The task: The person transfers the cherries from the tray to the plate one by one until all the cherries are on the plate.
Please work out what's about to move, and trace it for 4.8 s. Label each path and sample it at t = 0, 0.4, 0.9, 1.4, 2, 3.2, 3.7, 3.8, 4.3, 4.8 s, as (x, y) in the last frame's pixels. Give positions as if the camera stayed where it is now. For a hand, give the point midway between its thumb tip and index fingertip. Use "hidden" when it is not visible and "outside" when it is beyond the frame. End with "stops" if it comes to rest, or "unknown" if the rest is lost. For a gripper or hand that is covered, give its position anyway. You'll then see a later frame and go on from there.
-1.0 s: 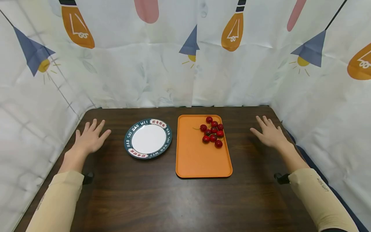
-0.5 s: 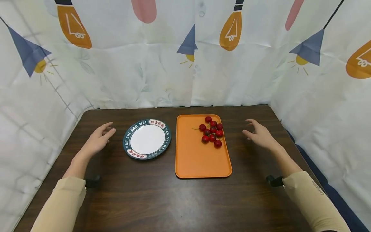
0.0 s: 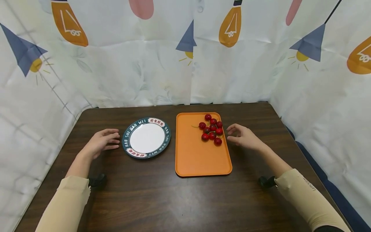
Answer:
red cherry: (218, 142) (218, 142) (217, 141) (215, 142) (217, 141) (191, 133) (181, 133) (179, 133) (168, 133) (162, 135)
left hand: (110, 132) (115, 134) (116, 135) (117, 136) (118, 137) (121, 139) stops
right hand: (223, 135) (216, 139) (212, 142) (210, 143) (211, 141) (184, 135) (174, 135) (172, 134) (161, 135) (154, 137)

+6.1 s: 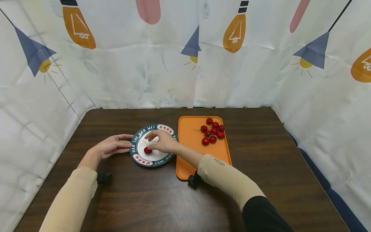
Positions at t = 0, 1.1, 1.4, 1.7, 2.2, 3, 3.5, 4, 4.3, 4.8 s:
right hand: (140, 144) (161, 140) (170, 141) (179, 140) (196, 140) (213, 137) (211, 139) (206, 140) (203, 142) (204, 144)

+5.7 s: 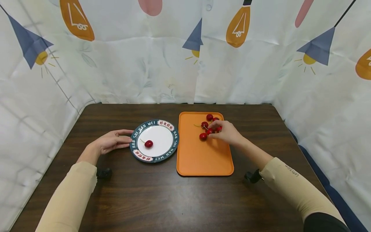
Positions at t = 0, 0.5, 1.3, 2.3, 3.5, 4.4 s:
red cherry: (209, 133) (201, 132) (181, 136) (167, 139) (154, 145) (155, 149)
right hand: (203, 133) (194, 134) (173, 138) (158, 141) (145, 147) (156, 142)

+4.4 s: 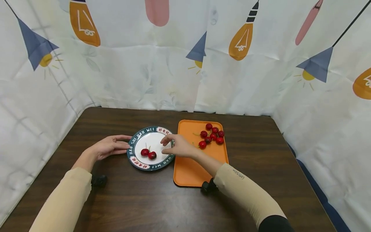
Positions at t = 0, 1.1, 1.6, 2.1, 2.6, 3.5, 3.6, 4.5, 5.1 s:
right hand: (155, 149) (194, 140) (203, 135) (212, 130) (218, 129) (216, 132) (216, 132) (213, 136) (214, 137)

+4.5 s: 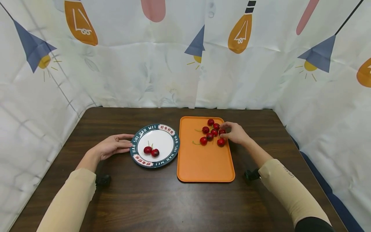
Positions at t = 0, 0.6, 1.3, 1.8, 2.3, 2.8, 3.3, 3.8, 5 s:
red cherry: (223, 132) (223, 132) (217, 128) (209, 128) (201, 131) (190, 136) (180, 142) (173, 147) (165, 153)
right hand: (215, 132) (216, 133) (211, 129) (203, 129) (194, 132) (183, 138) (173, 144) (164, 148) (161, 150)

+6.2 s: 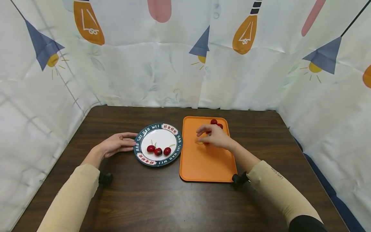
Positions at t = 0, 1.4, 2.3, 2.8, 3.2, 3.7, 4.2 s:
red cherry: (220, 126) (220, 126) (219, 128) (221, 127) (219, 125) (214, 125) (207, 127)
right hand: (192, 137) (216, 126) (213, 128) (215, 127) (213, 126) (208, 125) (200, 128)

